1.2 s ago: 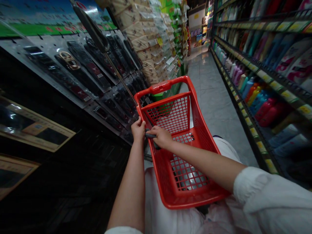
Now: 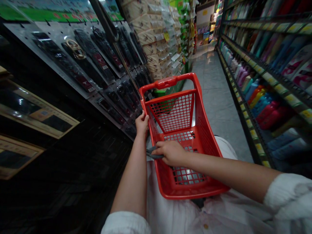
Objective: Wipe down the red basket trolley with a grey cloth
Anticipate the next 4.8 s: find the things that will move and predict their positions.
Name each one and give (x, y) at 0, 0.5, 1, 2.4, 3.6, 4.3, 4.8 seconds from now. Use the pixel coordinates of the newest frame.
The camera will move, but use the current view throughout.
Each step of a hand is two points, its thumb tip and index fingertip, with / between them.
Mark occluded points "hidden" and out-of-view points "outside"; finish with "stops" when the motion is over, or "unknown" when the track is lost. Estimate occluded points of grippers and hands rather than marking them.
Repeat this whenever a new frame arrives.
grey cloth: (155, 153) (163, 181) (175, 159) (163, 150) (171, 168) (182, 182) (175, 178)
right hand: (161, 158)/(151, 157) (169, 188)/(156, 190) (171, 158)/(167, 158) (166, 156)/(160, 146) (168, 174)/(165, 171) (180, 186)/(177, 185) (177, 189)/(171, 184)

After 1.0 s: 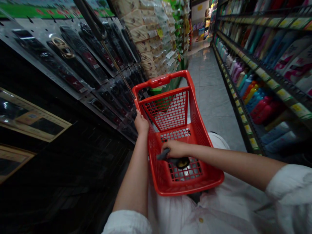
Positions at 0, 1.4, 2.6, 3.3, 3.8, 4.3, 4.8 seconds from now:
red basket trolley: (175, 134) (174, 134) (174, 133) (173, 132) (174, 132) (175, 133) (181, 137)
grey cloth: (171, 157) (159, 149) (167, 167) (178, 180) (170, 176) (191, 180) (204, 188)
left hand: (143, 116)/(137, 109) (143, 117)/(138, 109) (142, 116)/(137, 109) (141, 117)/(137, 110) (142, 117)/(137, 109) (145, 119)/(139, 111) (155, 120)/(154, 113)
right hand: (167, 157)/(162, 157) (161, 155)/(155, 145) (163, 173)/(161, 170) (176, 183)/(173, 183) (172, 186)/(166, 182) (189, 188)/(186, 189) (200, 196)/(199, 195)

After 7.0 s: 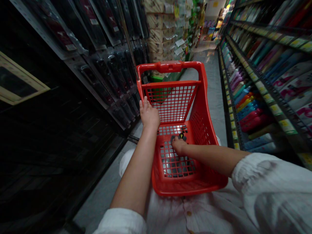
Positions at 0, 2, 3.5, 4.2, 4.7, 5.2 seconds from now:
grey cloth: (177, 139) (167, 173) (205, 180) (196, 146) (193, 131) (194, 127)
right hand: (179, 154)/(172, 145) (162, 174)/(162, 174) (218, 193)/(200, 187) unknown

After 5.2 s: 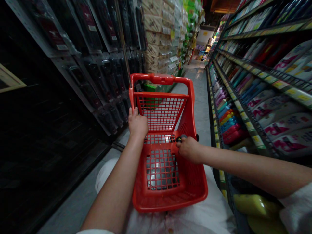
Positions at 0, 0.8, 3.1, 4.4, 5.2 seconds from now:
grey cloth: (182, 139) (188, 95) hidden (179, 112) (186, 140)
left hand: (145, 122)/(145, 121) (143, 122)/(143, 123) (149, 123)/(148, 124) (142, 124)/(143, 127) (144, 125)/(145, 126)
right hand: (184, 155)/(183, 155) (181, 105)/(181, 106) unknown

